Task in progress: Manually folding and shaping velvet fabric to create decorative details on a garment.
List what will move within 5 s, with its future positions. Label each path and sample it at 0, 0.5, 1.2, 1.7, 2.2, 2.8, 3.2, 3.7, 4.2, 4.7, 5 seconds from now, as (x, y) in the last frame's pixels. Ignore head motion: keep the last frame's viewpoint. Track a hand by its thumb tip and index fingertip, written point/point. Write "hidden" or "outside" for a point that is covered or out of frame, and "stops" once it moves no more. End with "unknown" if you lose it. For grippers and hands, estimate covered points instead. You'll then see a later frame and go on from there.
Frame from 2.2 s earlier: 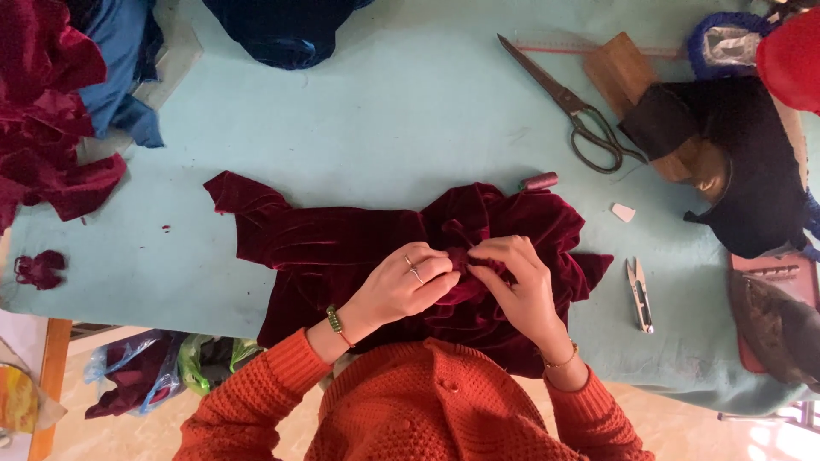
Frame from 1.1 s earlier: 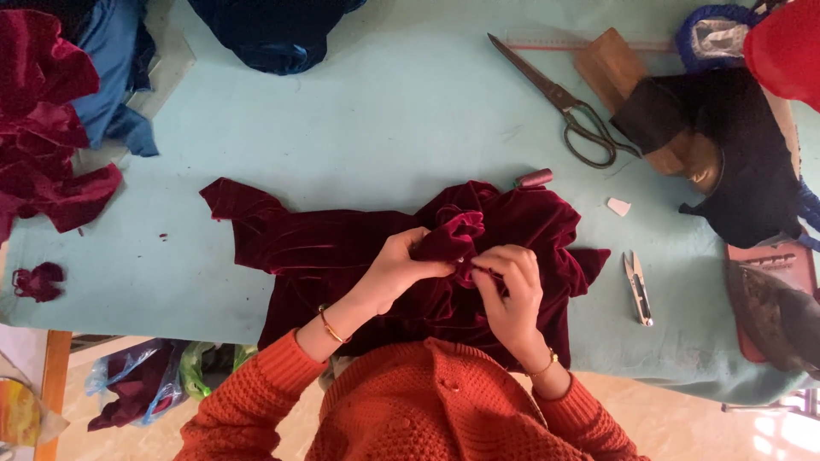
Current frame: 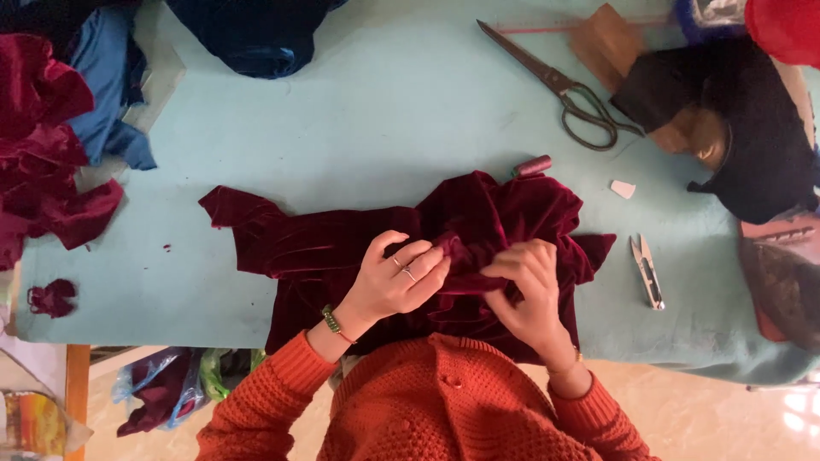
burgundy velvet garment: (423, 246) (449, 250) (450, 250) (450, 249) (451, 249) (453, 247) (452, 247) (444, 252) stops
left hand: (444, 258)/(443, 264) (471, 277)/(468, 284) (475, 273)/(473, 282) (476, 273)/(473, 283) (478, 272)/(474, 281) (484, 274)/(476, 282) (479, 271)/(476, 281) (451, 289)/(433, 304) (468, 264)/(466, 272) (475, 268)/(470, 270) (475, 273)/(470, 278)
right hand: (485, 276)/(483, 269) (476, 271)/(471, 278) (479, 266)/(473, 262) (482, 267)/(475, 272) (480, 269)/(474, 276) (486, 266)/(477, 275) (485, 267)/(480, 276) (489, 259)/(483, 265) (499, 263)/(505, 257) (479, 264)/(473, 265) (478, 262)/(472, 265)

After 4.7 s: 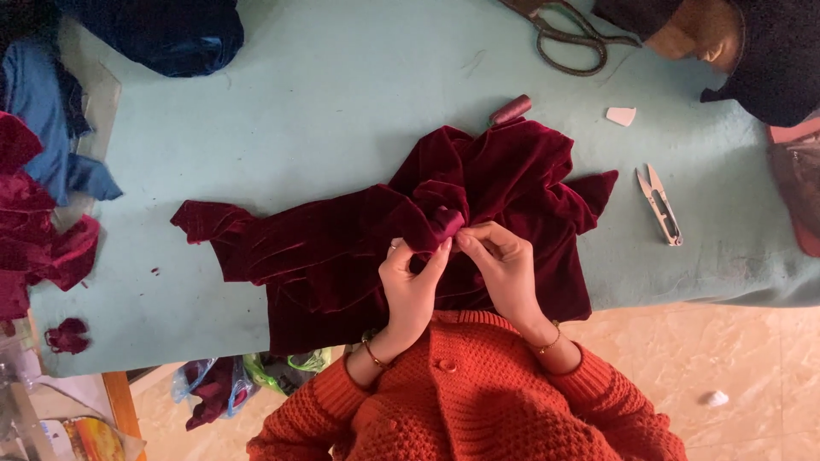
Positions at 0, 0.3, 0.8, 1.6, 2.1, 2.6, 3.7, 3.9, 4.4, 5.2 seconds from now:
small white thread snips: (660, 205) (660, 205) (660, 205) (660, 205) (621, 208) (498, 252) (489, 247) (489, 245) (488, 246) (490, 257)
left hand: (452, 242)/(448, 245) (455, 246)/(451, 252) (445, 238)/(439, 236) (456, 236)/(445, 226) (465, 236)/(451, 224) (464, 235)/(449, 227) (469, 237)/(451, 232) (468, 238)/(452, 231) (470, 240)/(453, 232) (474, 245)/(454, 244)
right hand: (457, 235)/(453, 237) (456, 233)/(451, 238) (470, 232)/(471, 225) (566, 171)/(570, 181) (609, 197)/(607, 213) (491, 249)/(485, 267) (472, 242)/(479, 256) (472, 242)/(479, 256) (472, 243)/(478, 261) (487, 250)/(484, 268)

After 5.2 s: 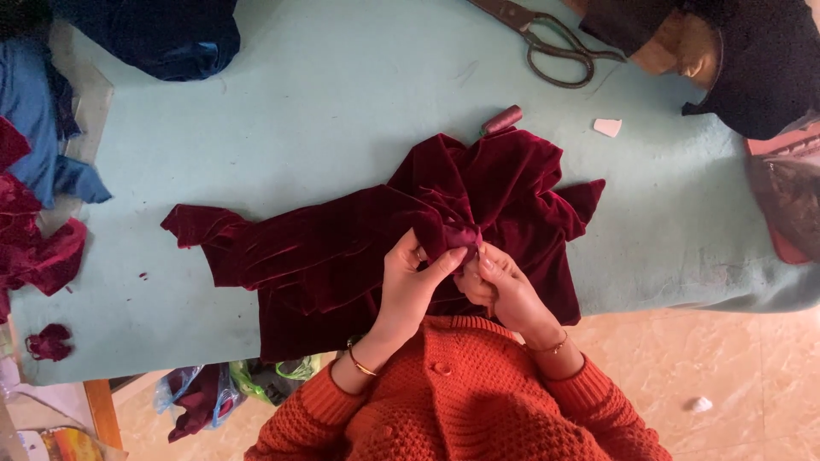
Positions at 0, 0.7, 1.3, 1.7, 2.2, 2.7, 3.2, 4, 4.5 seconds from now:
burgundy velvet garment: (413, 234) (408, 236) (407, 236) (404, 234) (412, 241) (404, 242) (402, 246) (386, 256) (382, 258)
small white thread snips: (484, 262) (598, 209) (610, 217) stops
sewing needle with thread: hidden hidden hidden hidden hidden hidden hidden (555, 220) (472, 242)
left hand: (469, 251)/(449, 249) (461, 239)/(440, 235) (459, 240)/(443, 240) (442, 242)/(436, 226) (446, 263)/(408, 220) (430, 242)/(439, 233) (453, 252)/(438, 233) (403, 227)/(397, 210) (419, 233)/(404, 223)
right hand: (481, 256)/(478, 273) (585, 199)/(602, 201) (468, 229)/(462, 229) (489, 238)/(484, 225) (492, 237)/(475, 234) (483, 173)/(477, 154) (451, 249)/(458, 245) (558, 225)/(558, 225) (473, 246)/(476, 242)

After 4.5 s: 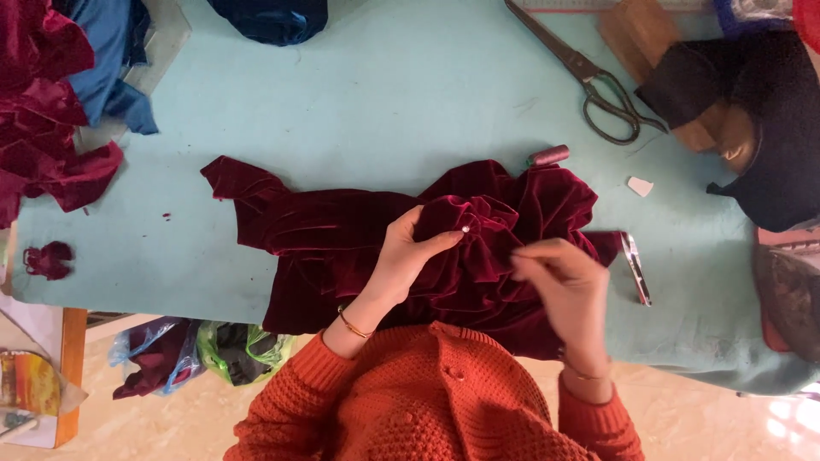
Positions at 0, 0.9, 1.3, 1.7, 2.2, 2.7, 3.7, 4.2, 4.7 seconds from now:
sewing needle with thread: (512, 256) (477, 243) hidden hidden hidden hidden (577, 221) (633, 213) hidden
left hand: (472, 234)/(458, 222) (470, 241)/(463, 228) (465, 249)/(463, 237) (468, 250)/(468, 235) (477, 261)/(475, 267) (467, 278)/(470, 274) (474, 277)/(477, 281) (469, 278)/(472, 281) (447, 268)/(464, 237)
right hand: (512, 260)/(518, 257) (486, 255)/(482, 253) (484, 254)/(479, 258) (482, 258)/(487, 259) (513, 245)/(496, 210) (501, 257)/(497, 253) (595, 210)/(585, 214) (656, 211)/(649, 207) (536, 215)/(530, 225)

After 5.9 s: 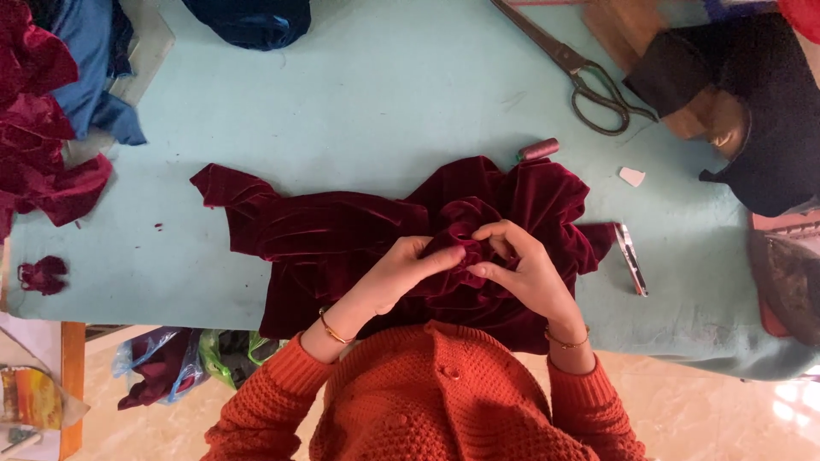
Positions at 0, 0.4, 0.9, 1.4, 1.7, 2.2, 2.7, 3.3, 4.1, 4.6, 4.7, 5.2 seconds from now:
left hand: (465, 260)/(462, 274) (453, 262)/(453, 268) (436, 266)/(448, 261) (437, 268)/(446, 263) (436, 272)/(448, 264) (445, 274)/(453, 264) (439, 274)/(448, 266) (441, 268)/(449, 265) (448, 256)/(453, 233) (448, 242)/(456, 225) (456, 251)/(464, 236) (455, 236)/(449, 242)
right hand: (472, 267)/(475, 236) (474, 287)/(476, 254) (521, 253)/(511, 240) (480, 256)/(469, 254) (474, 258)/(468, 258) (472, 260)/(462, 258) (479, 262)/(468, 257) (481, 263)/(464, 261) (455, 261)/(452, 251) (485, 222)/(477, 212) (489, 210)/(483, 202) (474, 233)/(476, 215)

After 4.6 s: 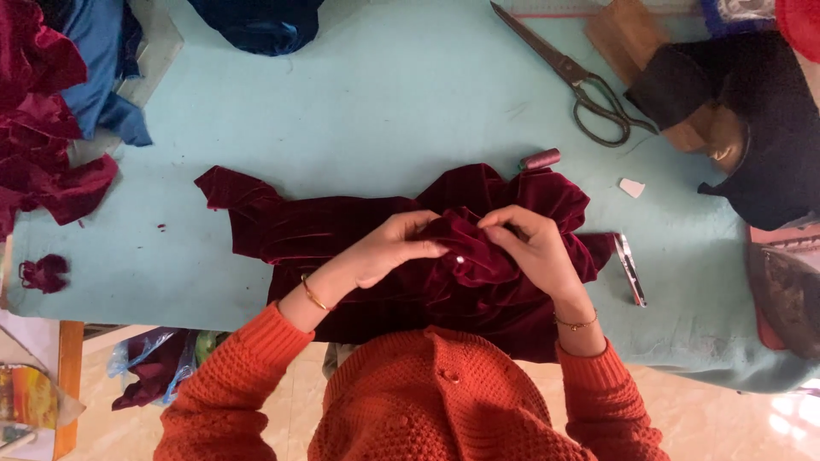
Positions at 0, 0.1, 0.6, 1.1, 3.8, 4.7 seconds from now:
burgundy velvet garment: (425, 262) (425, 263) (424, 256) (424, 258) (392, 261) (406, 253)
sewing needle with thread: hidden hidden hidden (471, 246) hidden (436, 252)
left hand: (450, 251)/(457, 234) (457, 260)/(465, 245) (456, 245)/(451, 251) (466, 250)/(453, 253) (419, 232)/(414, 215) (427, 248)/(418, 253)
right hand: (486, 231)/(478, 222) (490, 220)/(484, 211) (475, 242)/(477, 224) (470, 250)/(473, 238) (461, 261)/(476, 247) (437, 263)/(455, 255)

